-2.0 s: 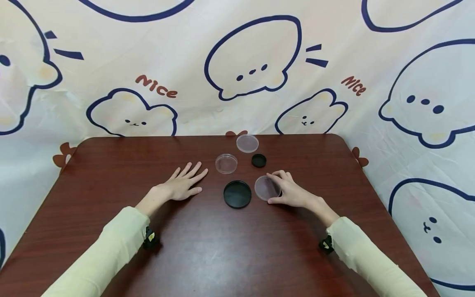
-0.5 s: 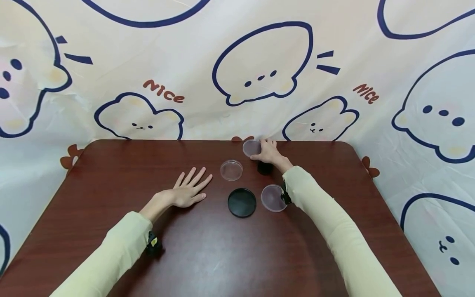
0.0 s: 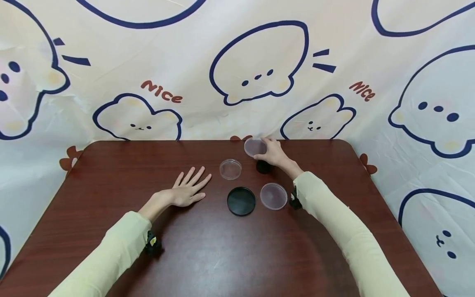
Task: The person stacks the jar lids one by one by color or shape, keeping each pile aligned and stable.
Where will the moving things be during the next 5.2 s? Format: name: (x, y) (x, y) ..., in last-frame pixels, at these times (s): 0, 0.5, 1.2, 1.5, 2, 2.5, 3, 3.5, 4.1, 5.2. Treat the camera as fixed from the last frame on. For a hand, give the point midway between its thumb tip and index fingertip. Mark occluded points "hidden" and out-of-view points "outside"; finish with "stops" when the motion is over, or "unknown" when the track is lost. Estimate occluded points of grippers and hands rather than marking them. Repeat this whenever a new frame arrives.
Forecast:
frosted translucent lid: (255, 148) (264, 167) (276, 195) (277, 196) (276, 197) stops
clear plastic lid: (231, 169) (231, 169) (231, 169) (231, 169) (231, 169) (231, 169) (230, 168) (237, 169) (274, 188) (274, 194)
right hand: (253, 147) (262, 166) (273, 192) (273, 193) (273, 191) (245, 175) (230, 166) (234, 168) (273, 188) (265, 191)

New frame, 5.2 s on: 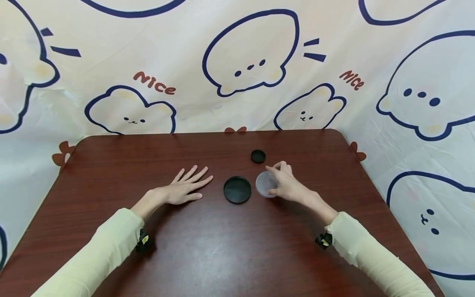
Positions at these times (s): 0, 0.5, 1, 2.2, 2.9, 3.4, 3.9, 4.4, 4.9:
small black lid: (258, 156) (258, 156) (258, 156) (257, 156) (254, 157) (235, 183) (231, 188) stops
right hand: (260, 180) (230, 188) (231, 174) (252, 156) (249, 157) (229, 182) (225, 188) (223, 185) (252, 174)

